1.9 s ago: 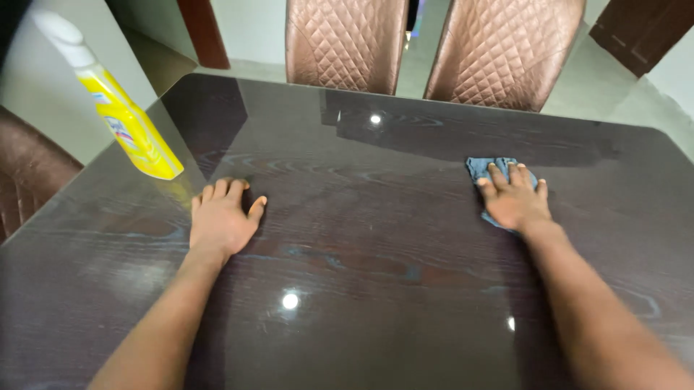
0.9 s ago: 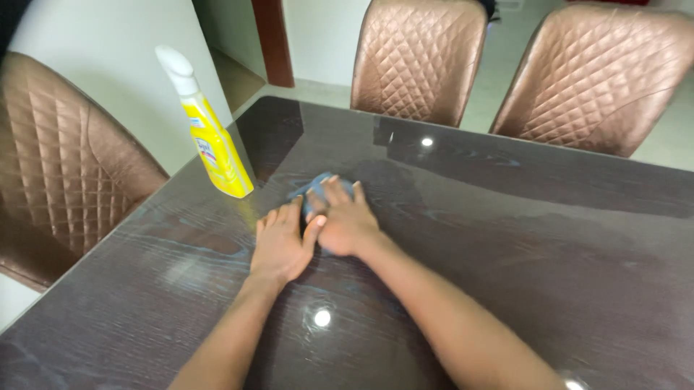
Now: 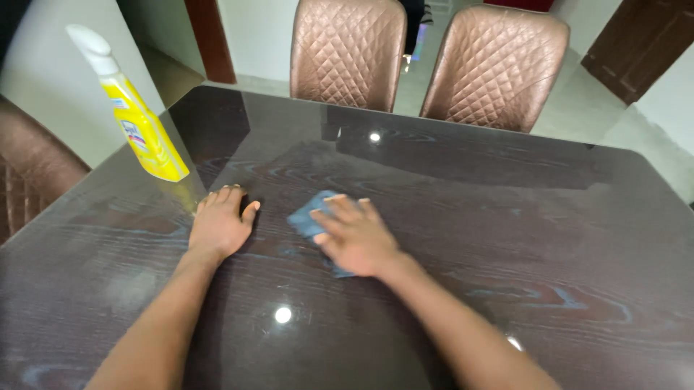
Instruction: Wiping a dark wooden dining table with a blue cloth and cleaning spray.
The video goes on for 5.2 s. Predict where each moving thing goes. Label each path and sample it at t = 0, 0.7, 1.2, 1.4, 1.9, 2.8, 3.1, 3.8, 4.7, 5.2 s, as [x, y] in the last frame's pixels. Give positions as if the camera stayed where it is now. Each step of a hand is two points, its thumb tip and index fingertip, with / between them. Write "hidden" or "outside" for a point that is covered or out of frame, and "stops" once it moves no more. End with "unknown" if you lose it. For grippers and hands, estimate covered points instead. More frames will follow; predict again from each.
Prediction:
blue cloth: [325, 227] [289, 238] [541, 212] [357, 212] [532, 217] [404, 168] [341, 236] [371, 176] [342, 164] [489, 212]
left hand: [256, 205]/[242, 189] [254, 204]/[241, 189] [254, 205]/[243, 194] [252, 206]/[241, 192] [254, 207]/[244, 196] [251, 213]/[241, 198] [250, 210]/[238, 194] [254, 211]/[243, 195] [256, 211]/[244, 192] [250, 222]/[241, 206]
right hand: [329, 229]/[329, 203] [279, 261]/[283, 231] [517, 208]/[536, 197] [348, 228]/[358, 213] [517, 213]/[524, 197] [385, 172]/[399, 154] [336, 255]/[333, 223] [352, 182]/[367, 165] [330, 171]/[339, 157] [492, 221]/[489, 205]

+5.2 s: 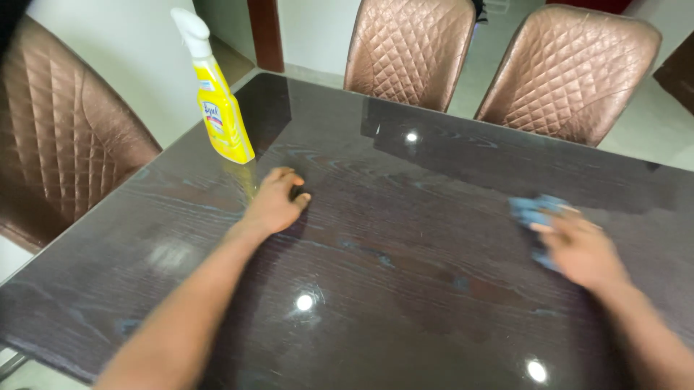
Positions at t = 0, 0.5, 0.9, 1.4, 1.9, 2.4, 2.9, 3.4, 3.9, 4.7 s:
blue cloth: [544, 224] [503, 182] [238, 218] [421, 165] [370, 180] [214, 252] [319, 172] [359, 154] [322, 186] [408, 190]
left hand: [306, 197]/[299, 182] [145, 207]/[123, 200] [134, 207]/[114, 201] [140, 209]/[115, 204] [134, 202]/[115, 199] [138, 205]/[119, 201] [147, 211]/[118, 206] [149, 212]/[121, 206] [146, 209]/[126, 206] [146, 211]/[120, 207]
right hand: [546, 234]/[544, 217] [484, 181]/[496, 169] [222, 244]/[228, 209] [401, 169]/[411, 161] [362, 190]/[370, 177] [212, 271]/[215, 233] [299, 183]/[319, 169] [340, 158]/[349, 143] [317, 205]/[316, 190] [404, 206]/[402, 180]

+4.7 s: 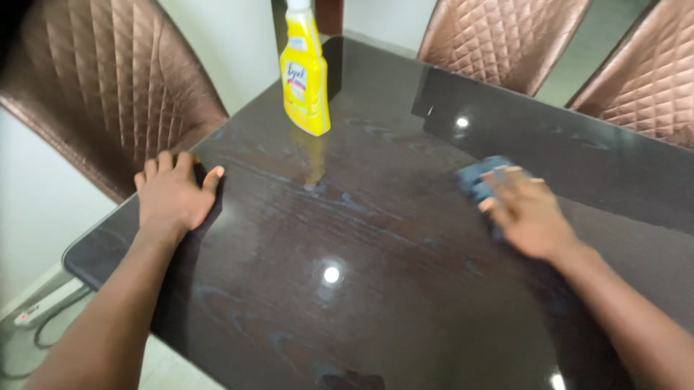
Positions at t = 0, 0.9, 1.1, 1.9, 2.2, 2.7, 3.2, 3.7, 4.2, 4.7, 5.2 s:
blue cloth: [494, 188] [524, 200] [616, 210] [588, 226] [664, 251] [622, 247] [449, 254] outside [426, 250] [687, 208] [379, 164]
left hand: [221, 172]/[197, 164] [346, 160]/[328, 150] [378, 171]/[356, 155] [371, 176]/[352, 159] [374, 174]/[355, 157] [373, 174]/[358, 158] [369, 171]/[357, 152] [375, 175]/[361, 158] [363, 177]/[352, 156] [372, 179]/[361, 158] [377, 175]/[365, 155]
right hand: [488, 207]/[487, 176] [526, 216]/[536, 194] [605, 222]/[613, 198] [575, 231]/[583, 223] [668, 264]/[667, 237] [622, 254]/[613, 231] [442, 289]/[436, 249] outside [422, 284]/[415, 242] [663, 202]/[681, 189] [368, 156]/[366, 136]

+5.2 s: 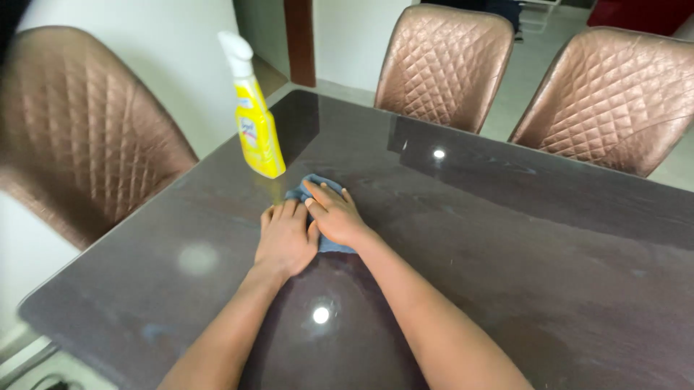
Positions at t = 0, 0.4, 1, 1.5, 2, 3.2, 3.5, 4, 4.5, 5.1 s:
blue cloth: [323, 211] [284, 240] [195, 198] [226, 193] [268, 185] [62, 281] [183, 234] [155, 253] [209, 305] [118, 316]
left hand: [319, 223]/[308, 205] [280, 220]/[260, 208] [217, 183]/[183, 161] [251, 185]/[230, 167] [290, 183]/[272, 164] [88, 266]/[47, 256] [209, 227]/[181, 207] [176, 227]/[144, 212] [248, 290]/[201, 258] [142, 282]/[85, 277]
right hand: [312, 205]/[310, 184] [355, 200]/[344, 193] [330, 196]/[335, 182] [328, 196]/[333, 184] [325, 198]/[328, 184] [318, 191]/[323, 178] stops

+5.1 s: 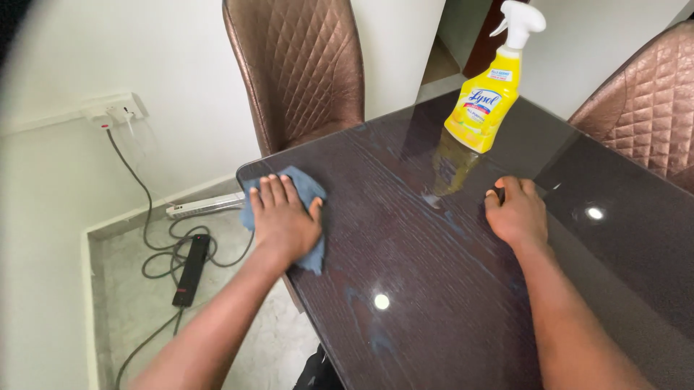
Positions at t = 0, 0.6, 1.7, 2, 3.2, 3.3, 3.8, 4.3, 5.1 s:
blue cloth: [290, 214] [354, 173] [376, 134] [441, 191] [438, 253] [401, 265] [389, 209] [404, 179] [430, 197]
left hand: [317, 198]/[280, 173] [381, 166]/[356, 141] [397, 133]/[382, 110] [465, 201]/[457, 167] [372, 161]/[361, 145] [368, 164]/[357, 148] [363, 162]/[358, 151] [355, 156]/[351, 153] [357, 159]/[346, 150]
right hand: [490, 193]/[502, 182] [484, 196]/[494, 183] [488, 198]/[498, 184] [491, 202]/[500, 190] [411, 244]/[423, 210] [381, 261]/[385, 226] [364, 205]/[375, 185] [390, 166]/[412, 150] [405, 185]/[423, 169]

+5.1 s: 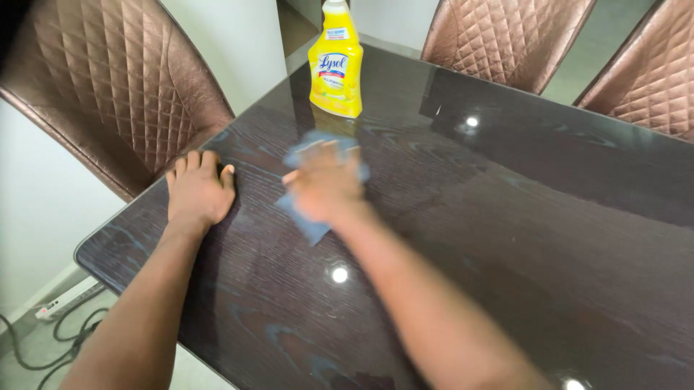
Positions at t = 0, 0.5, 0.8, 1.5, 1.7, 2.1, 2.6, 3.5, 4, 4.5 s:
blue cloth: [323, 179] [507, 153] [337, 185] [447, 240] [611, 239] outside [482, 235] [665, 225] [498, 235] [536, 158]
left hand: [231, 169]/[216, 163] [234, 171]/[215, 164] [229, 169]/[211, 161] [224, 174]/[204, 165] [322, 167]/[302, 157] [396, 167]/[372, 149] [389, 164]/[371, 154] [393, 166]/[371, 151] [388, 165]/[370, 153] [397, 171]/[375, 159]
right hand: [292, 177]/[305, 153] [478, 136]/[490, 118] [307, 188]/[318, 160] [429, 231]/[435, 202] [593, 231]/[590, 208] [667, 227]/[692, 220] [471, 242]/[462, 211] [636, 208]/[646, 193] [483, 254]/[471, 218] [512, 145]/[522, 149]

